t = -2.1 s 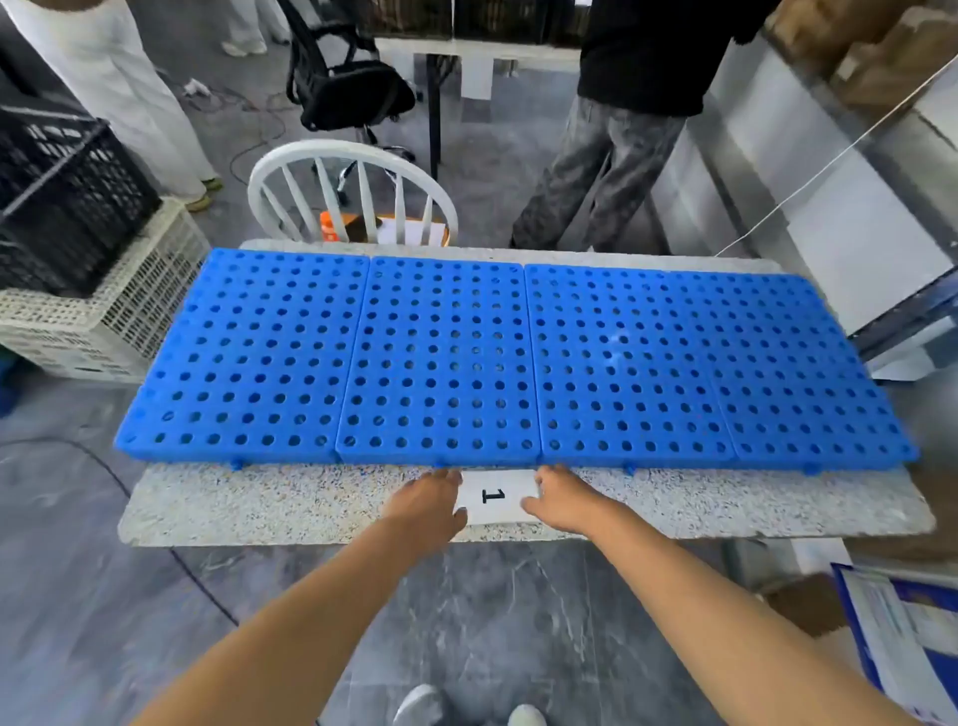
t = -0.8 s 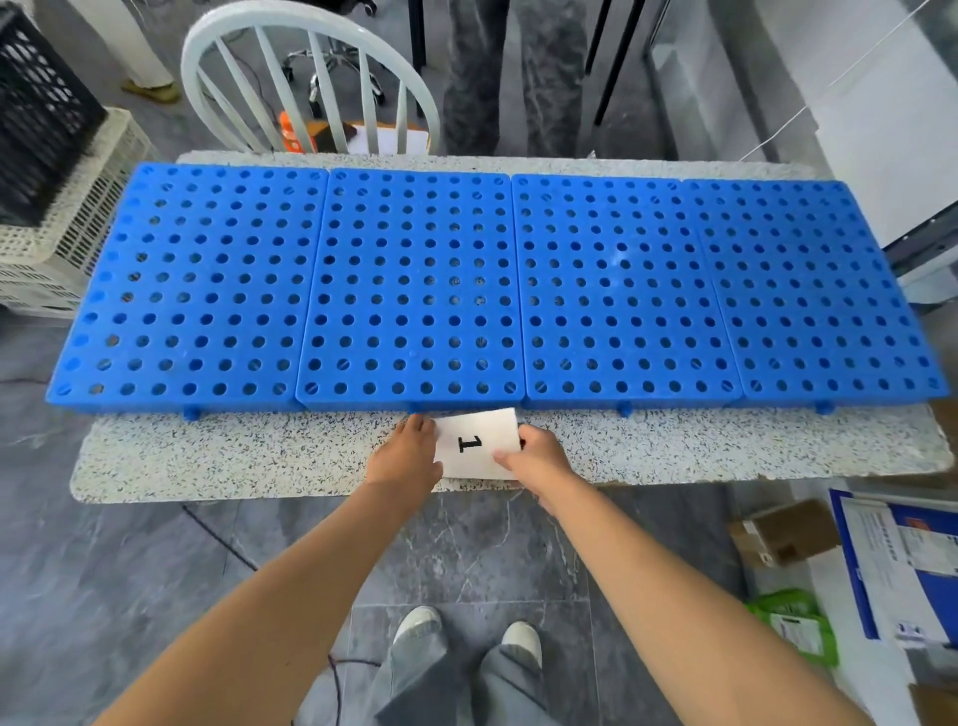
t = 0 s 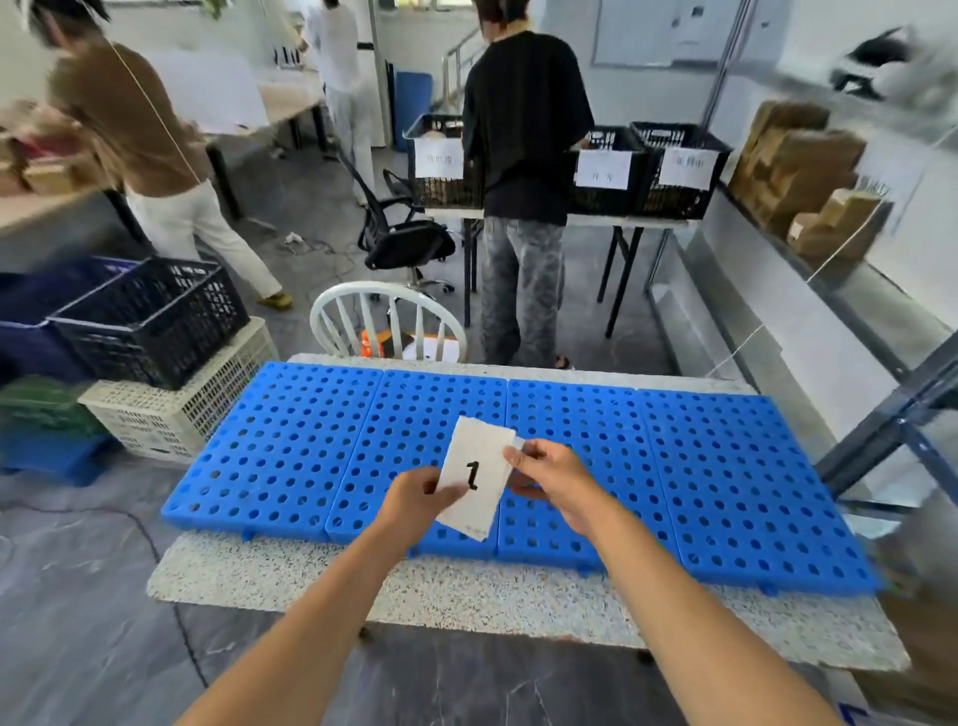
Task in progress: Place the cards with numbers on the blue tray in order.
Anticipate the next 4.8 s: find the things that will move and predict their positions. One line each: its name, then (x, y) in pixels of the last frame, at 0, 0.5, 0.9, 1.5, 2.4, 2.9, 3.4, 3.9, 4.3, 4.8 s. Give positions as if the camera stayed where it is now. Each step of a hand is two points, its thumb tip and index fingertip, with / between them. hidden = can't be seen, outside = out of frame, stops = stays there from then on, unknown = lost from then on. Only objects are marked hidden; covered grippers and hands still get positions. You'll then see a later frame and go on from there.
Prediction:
white card numbered 1: (473, 476) (464, 460) (408, 425) (314, 447) (264, 489) stops
white card numbered 2: hidden hidden hidden (376, 412) (362, 422) (366, 422) (379, 402) (437, 434) (433, 485) (424, 495)
white card numbered 3: hidden hidden hidden hidden hidden hidden hidden (460, 426) (490, 465) (479, 463)
left hand: (463, 482)/(446, 502) (449, 460)/(429, 485) (385, 420)/(367, 441) (294, 440)/(276, 453) (256, 483)/(234, 484) (242, 472)/(230, 469) (371, 392)/(354, 410) (417, 424)/(415, 436) (417, 475)/(411, 484) (411, 480)/(389, 493)
right hand: (504, 450)/(508, 455) (475, 469)/(474, 463) (424, 417)/(422, 419) (380, 407)/(378, 410) (365, 415)/(365, 419) (370, 415)/(368, 419) (383, 395)/(390, 399) (463, 423)/(465, 435) (496, 458)/(499, 472) (486, 457)/(487, 464)

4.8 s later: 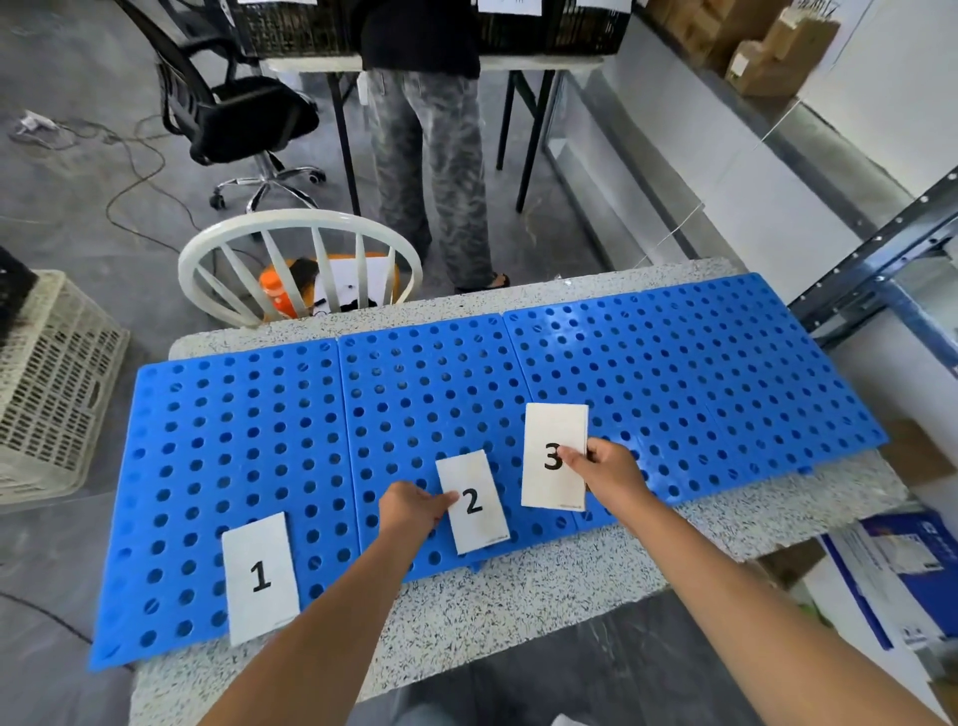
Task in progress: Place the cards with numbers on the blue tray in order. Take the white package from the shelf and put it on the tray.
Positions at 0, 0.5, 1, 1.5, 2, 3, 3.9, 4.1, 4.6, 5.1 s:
white card numbered 3: (554, 457) (566, 434) (566, 427) (641, 445) (638, 459) stops
white card numbered 4: hidden hidden (625, 422) (736, 434) (746, 430) (802, 430) (803, 416) stops
left hand: (454, 491)/(435, 518) (526, 410)/(521, 436) (552, 419)/(548, 436) (636, 438)/(630, 454) (641, 453)/(628, 463) (771, 403)/(746, 358) outside outside outside outside
right hand: (562, 448)/(561, 454) (574, 426)/(580, 432) (641, 415)/(633, 422) (756, 430)/(750, 441) (764, 422)/(763, 438) (821, 426)/(828, 434) outside outside outside outside

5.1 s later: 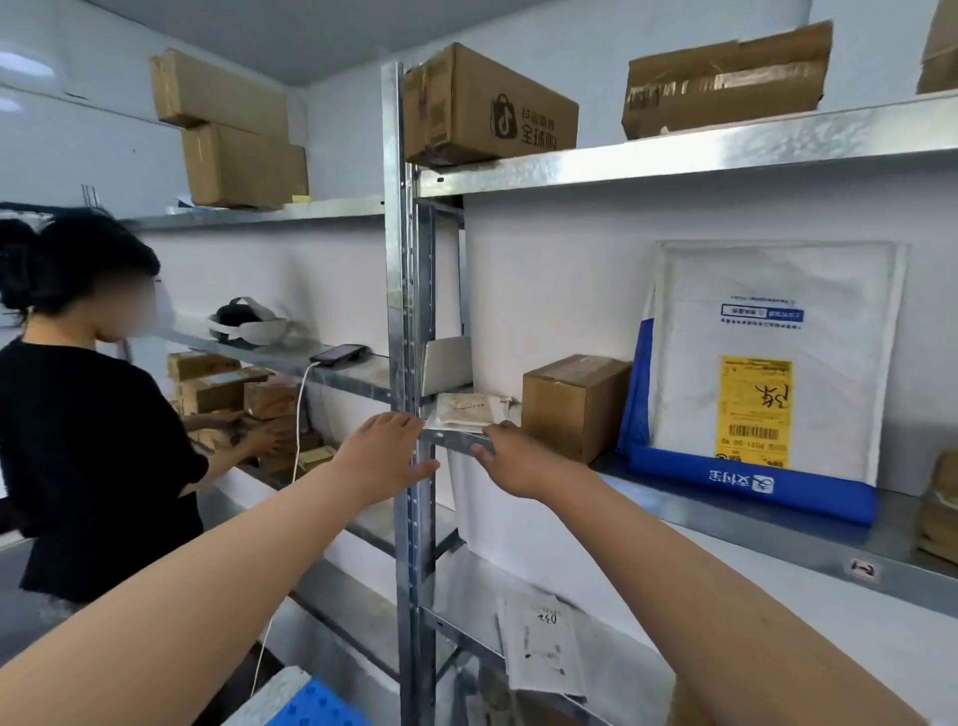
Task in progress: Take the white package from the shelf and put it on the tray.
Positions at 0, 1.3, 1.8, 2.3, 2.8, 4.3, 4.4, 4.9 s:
white package with yellowish label: (469, 410) (447, 407) (263, 579) outside hidden hidden hidden hidden
left hand: (440, 456)/(425, 415) (419, 407)/(420, 403) (185, 576)/(214, 590) outside unknown
right hand: (474, 443)/(487, 439) (464, 411)/(474, 398) (294, 549)/(302, 539) outside outside unknown

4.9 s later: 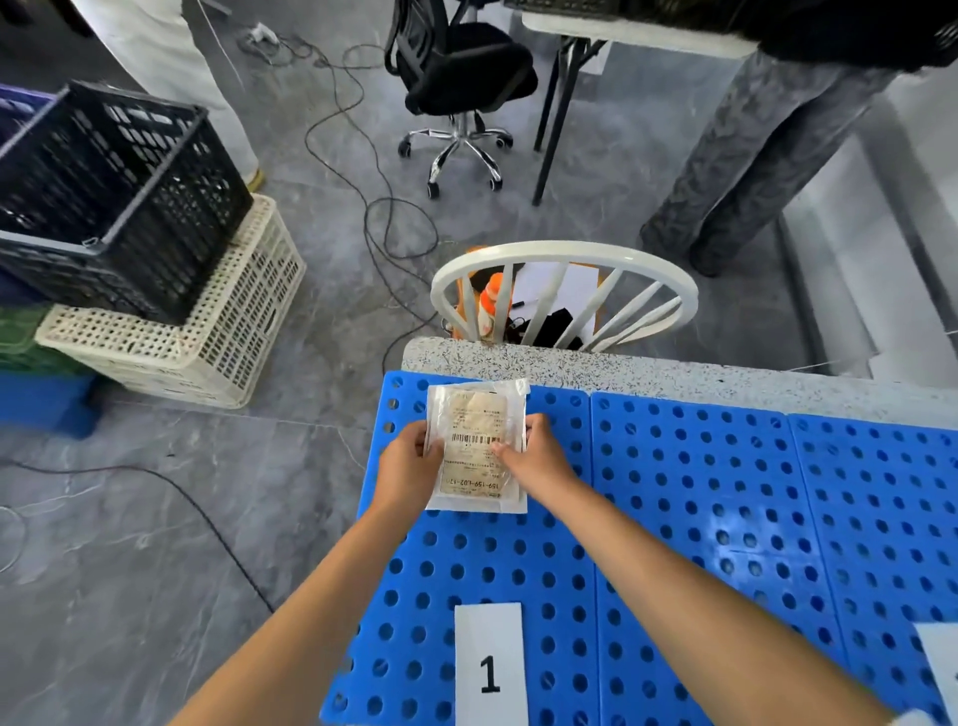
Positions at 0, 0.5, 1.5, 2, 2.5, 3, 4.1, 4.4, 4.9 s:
left hand: (437, 437)/(443, 430) (444, 403)/(438, 381) outside unknown
right hand: (496, 442)/(518, 427) (591, 426)/(595, 404) outside unknown

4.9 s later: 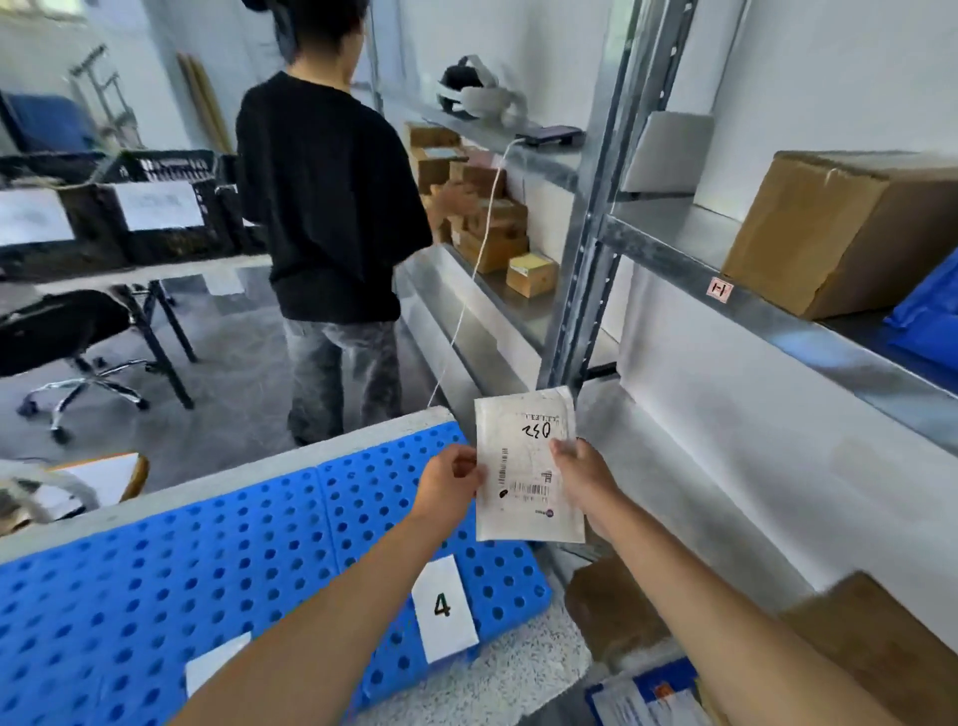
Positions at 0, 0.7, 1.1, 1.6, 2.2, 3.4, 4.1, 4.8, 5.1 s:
white package marked 052: (528, 466) outside outside outside outside outside outside stops
left hand: (478, 470)/(481, 462) outside outside outside outside outside outside outside outside
right hand: (551, 436)/(549, 451) outside outside outside outside outside outside outside outside

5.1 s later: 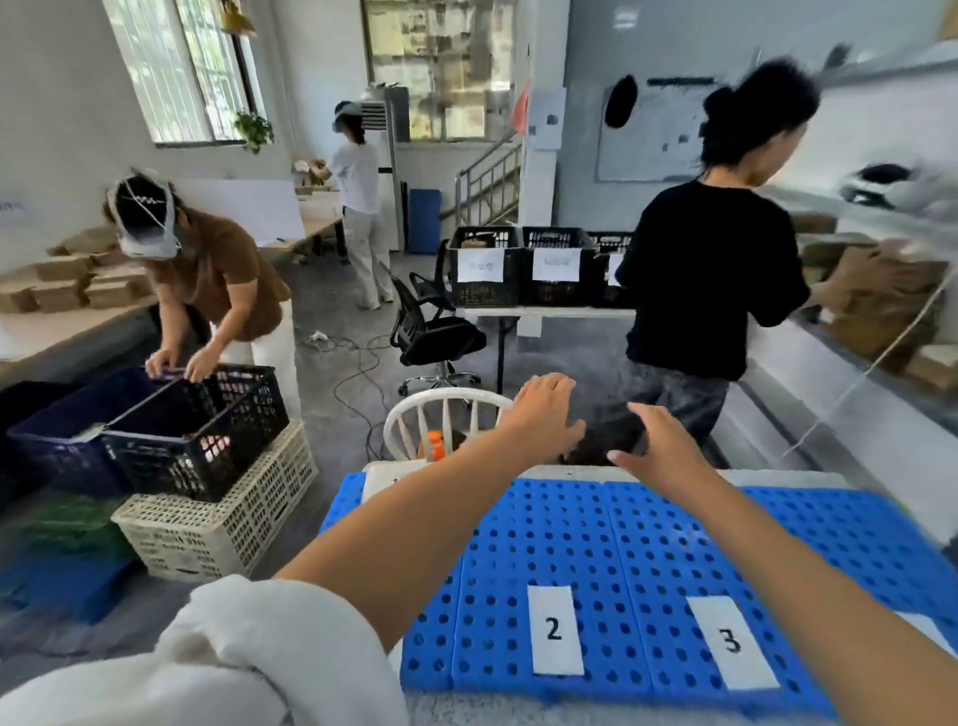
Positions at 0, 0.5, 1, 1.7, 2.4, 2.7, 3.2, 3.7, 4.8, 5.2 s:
left hand: (582, 418)/(569, 378) (905, 528)/(890, 466) outside outside outside outside outside outside outside outside
right hand: (605, 449)/(629, 402) (937, 578)/outside outside outside outside outside outside outside outside outside

